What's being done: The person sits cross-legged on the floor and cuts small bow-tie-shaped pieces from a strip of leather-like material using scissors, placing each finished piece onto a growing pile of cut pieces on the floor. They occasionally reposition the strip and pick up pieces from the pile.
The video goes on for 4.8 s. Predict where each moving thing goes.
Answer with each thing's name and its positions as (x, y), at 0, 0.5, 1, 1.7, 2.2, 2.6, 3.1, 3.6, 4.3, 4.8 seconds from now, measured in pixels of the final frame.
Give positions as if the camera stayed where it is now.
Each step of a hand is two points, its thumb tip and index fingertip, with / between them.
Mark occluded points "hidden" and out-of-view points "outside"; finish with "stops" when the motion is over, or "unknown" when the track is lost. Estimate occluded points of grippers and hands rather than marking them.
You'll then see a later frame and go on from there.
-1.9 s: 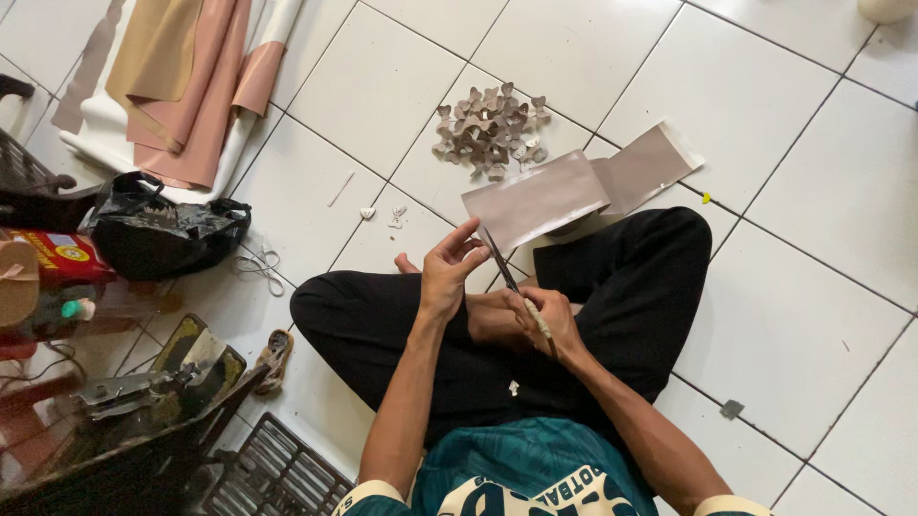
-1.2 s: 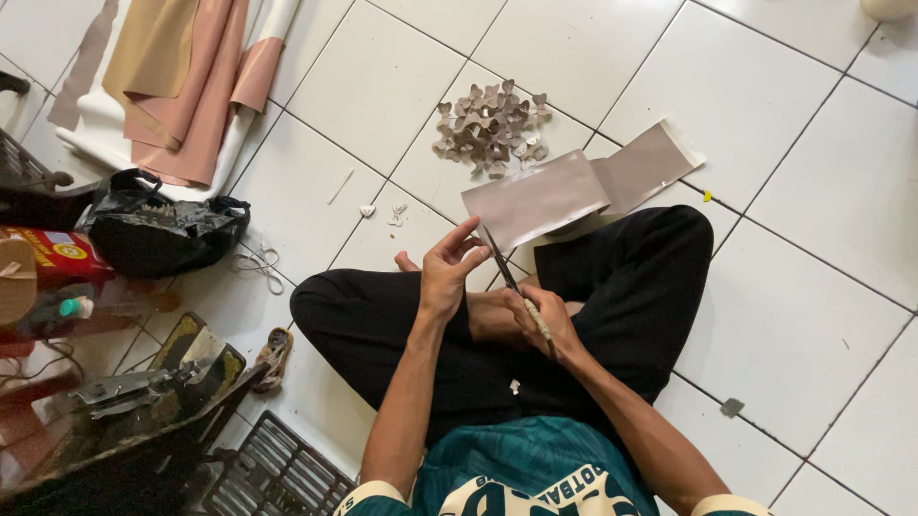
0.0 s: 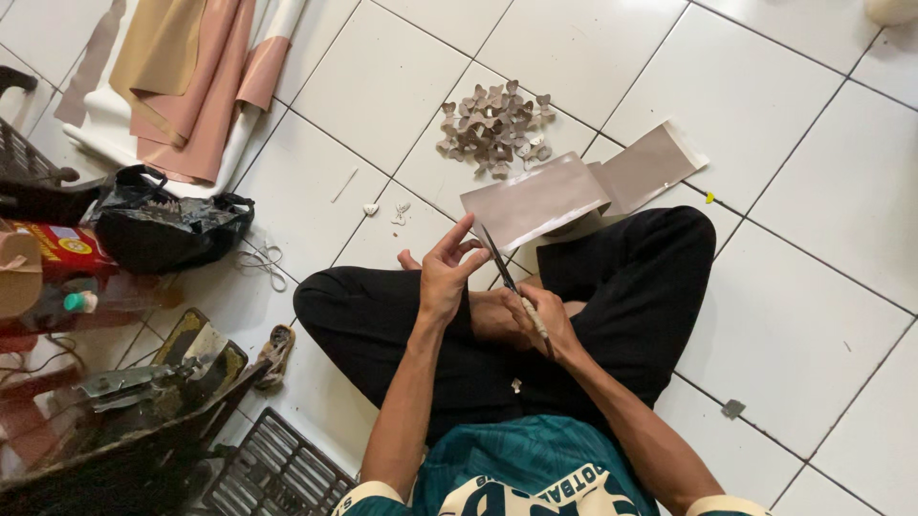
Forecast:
large scissors with wrapped handles: (516, 291) (513, 293) (512, 290) (509, 282) (505, 278) (503, 277) (567, 338) (547, 344) stops
thin taupe leather strip: hidden hidden hidden hidden hidden hidden (471, 255) (494, 249) (530, 240) (552, 255)
small bow-shaped leather piece: (400, 214) (400, 214) (400, 214) (400, 214) (400, 214) (400, 214) (400, 214) (400, 214) (468, 218) (506, 252)
left hand: (488, 254)/(472, 216) (480, 244)/(469, 215) (486, 248)/(472, 214) (490, 250)/(469, 207) (493, 258)/(470, 207) (491, 258)/(469, 207) (475, 275)/(439, 215) (450, 224)/(440, 218) (469, 225)/(471, 217) (497, 264)/(497, 250)
right hand: (502, 291)/(516, 315) (501, 294)/(512, 314) (499, 285)/(511, 310) (497, 280)/(508, 302) (493, 271)/(504, 293) (494, 269)/(508, 295) (577, 361)/(587, 320) (540, 272)/(535, 260) (538, 263)/(541, 255) (524, 253)/(524, 247)

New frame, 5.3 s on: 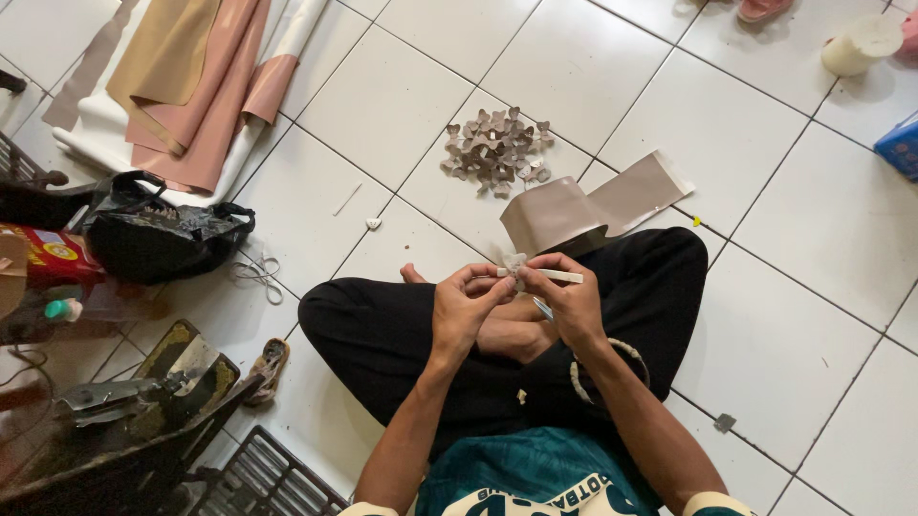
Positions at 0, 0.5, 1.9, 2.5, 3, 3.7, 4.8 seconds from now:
thin taupe leather strip: (554, 274) (554, 274) (538, 274) (517, 281) (539, 270) (509, 278) (530, 263)
small bow-shaped leather piece: (514, 268) (514, 270) (504, 275) (496, 268) (505, 263) (508, 294) hidden
small bow-shaped leather piece: (373, 222) (373, 222) (373, 222) (373, 222) (373, 222) (373, 222) (445, 217)
left hand: (508, 280)/(502, 271) (503, 280)/(508, 274) (498, 278)/(495, 272) (497, 277)/(482, 252) (498, 272)/(480, 249) (497, 285)/(496, 283) (445, 212)/(444, 209)
right hand: (528, 271)/(528, 264) (525, 271)/(535, 269) (517, 277)/(524, 268) (505, 279)/(514, 269) (521, 266)/(525, 260) (513, 284)/(510, 281) (542, 265)/(540, 254)

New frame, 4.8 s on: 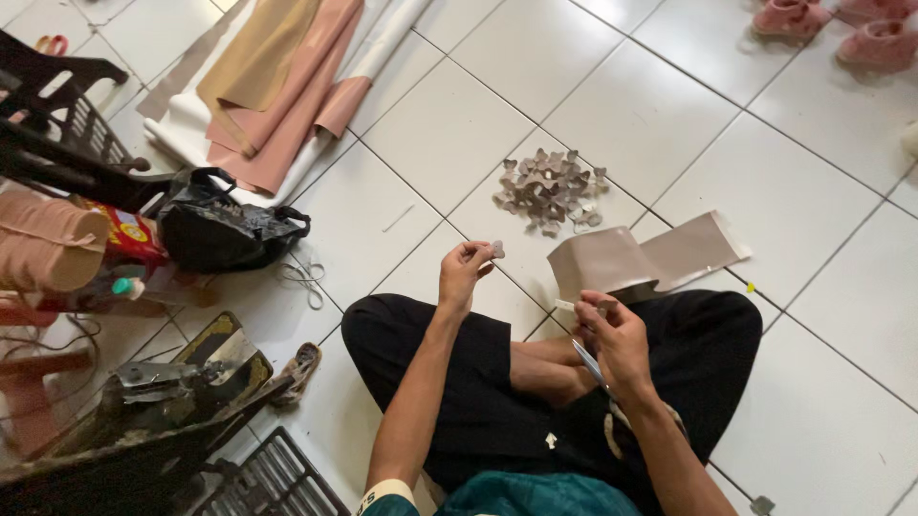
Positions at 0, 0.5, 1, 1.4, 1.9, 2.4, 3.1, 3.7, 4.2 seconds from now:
small bow-shaped leather piece: (495, 249) (530, 284) (556, 298) (556, 306) (560, 303) (556, 307) (554, 310) stops
left hand: (493, 243)/(492, 240) (521, 287)/(519, 287) (542, 308)/(527, 274) (545, 317)/(530, 283) (549, 315)/(544, 302) (546, 319)/(538, 306) (542, 322)/(538, 310) (542, 321)/(544, 317) (538, 320)/(543, 318)
right hand: (586, 310)/(584, 299) (585, 299)/(582, 290) (570, 305)/(568, 295) (560, 312)/(568, 305) (567, 308)/(572, 305) (561, 315)/(568, 313) (558, 317)/(566, 315) stops

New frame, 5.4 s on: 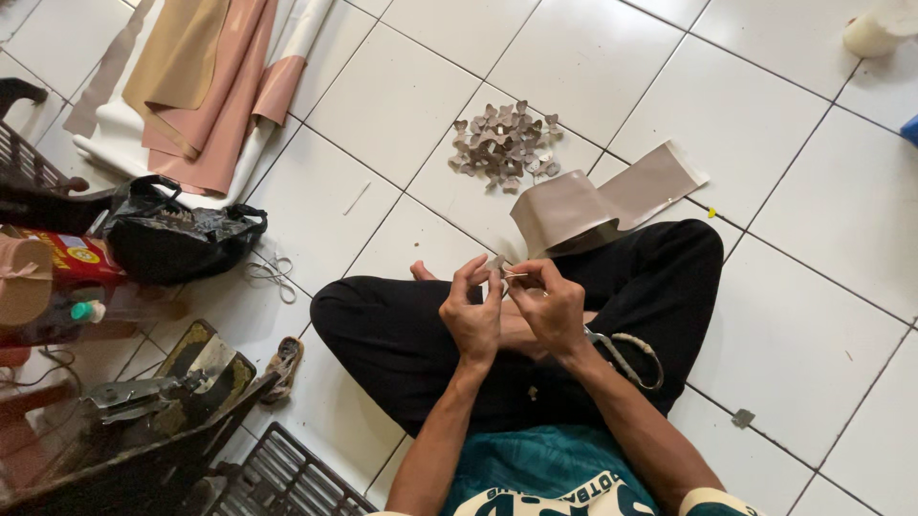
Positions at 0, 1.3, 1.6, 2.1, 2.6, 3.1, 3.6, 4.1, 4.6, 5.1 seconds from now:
wide taupe leather strip: (595, 201) (595, 201) (595, 201) (595, 201) (595, 201) (599, 204) (513, 177) (286, 207) (292, 234) (278, 265)
small bow-shaped leather piece: (499, 268) (518, 266) (513, 276) hidden hidden hidden hidden hidden hidden hidden
left hand: (497, 272)/(483, 256) (504, 273)/(503, 270) (507, 280)/(505, 279) (449, 269)/(449, 259) (508, 203)/(481, 183) (577, 259)/(565, 171) (501, 257)/(446, 149) (295, 312)/(214, 263) (309, 315)/(227, 297) (320, 300)/(259, 290)
right hand: (508, 279)/(518, 268) (538, 266)/(534, 253) (520, 280)/(518, 276) (530, 220)/(536, 208) (631, 317)/(638, 305) (605, 233)/(586, 234) (599, 121)/(559, 128) (300, 153)/(306, 138) (291, 164)/(303, 160) (387, 222)/(373, 212)

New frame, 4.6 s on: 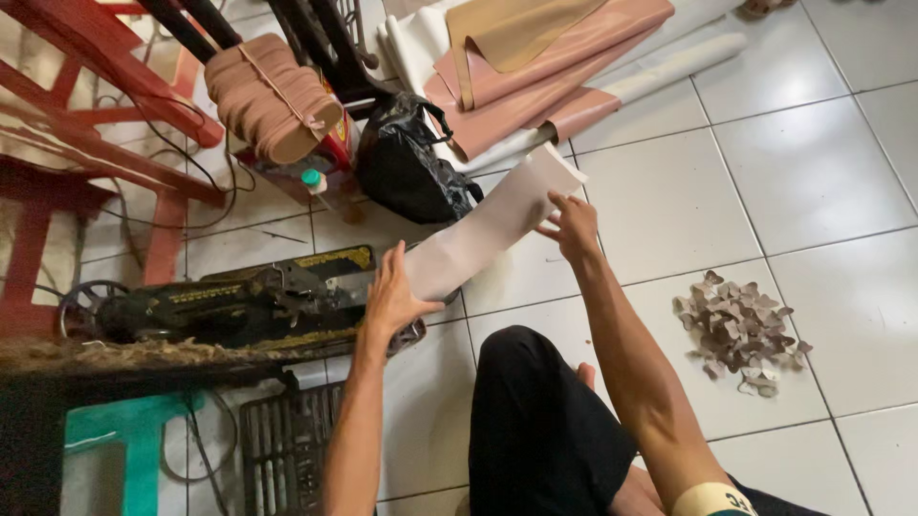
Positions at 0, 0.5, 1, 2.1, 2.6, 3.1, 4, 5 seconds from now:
wide taupe leather strip: (485, 234) (458, 253) (455, 245) stops
narrow pale leather sliver: (554, 259) (564, 263) (575, 266) hidden hidden hidden hidden hidden
taupe leather bow with thin band: hidden hidden hidden hidden (776, 384) (776, 480) (763, 484) (779, 496)
left hand: (442, 311)/(397, 241) (472, 318)/(435, 267) (577, 263)/(563, 253) (740, 328)/(735, 314) (742, 380)/(737, 365) (706, 439)/(714, 437) (697, 434)/(695, 432) (726, 459)/(733, 444)
right hand: (546, 188)/(550, 186) (571, 295)/(567, 277) outside/(719, 507) outside outside outside outside outside

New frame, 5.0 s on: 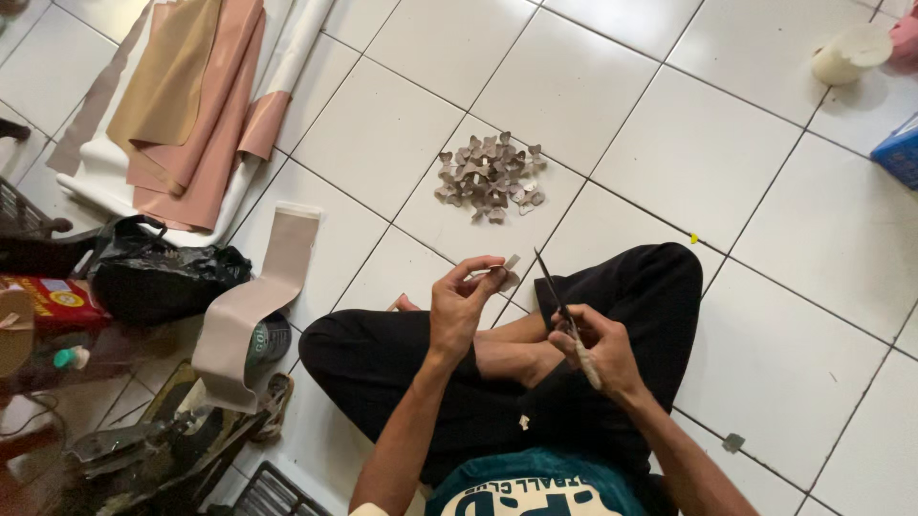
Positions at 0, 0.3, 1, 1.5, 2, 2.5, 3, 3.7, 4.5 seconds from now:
large scissors with wrapped handles: (567, 318) (556, 338) (594, 325) (602, 321) (601, 317) (600, 319) (569, 324) (554, 338) (581, 328)
taupe leather bow with thin band: hidden hidden hidden hidden hidden hidden (503, 243) (510, 264) (466, 258)
left hand: (498, 275)/(501, 260) (494, 285)/(489, 263) (482, 258)/(478, 249) (514, 212)/(497, 198) (495, 205)/(485, 189) (506, 198)/(500, 184) (496, 251)/(503, 237) (503, 278)/(512, 270) (473, 252)/(457, 242)
right hand: (551, 330)/(554, 321) (547, 355)/(549, 350) (588, 332)/(581, 352) (601, 323)/(585, 341) (595, 319)/(582, 337) (592, 321)/(582, 338) (559, 332)/(561, 335) (541, 354)/(543, 349) (578, 331)/(571, 355)

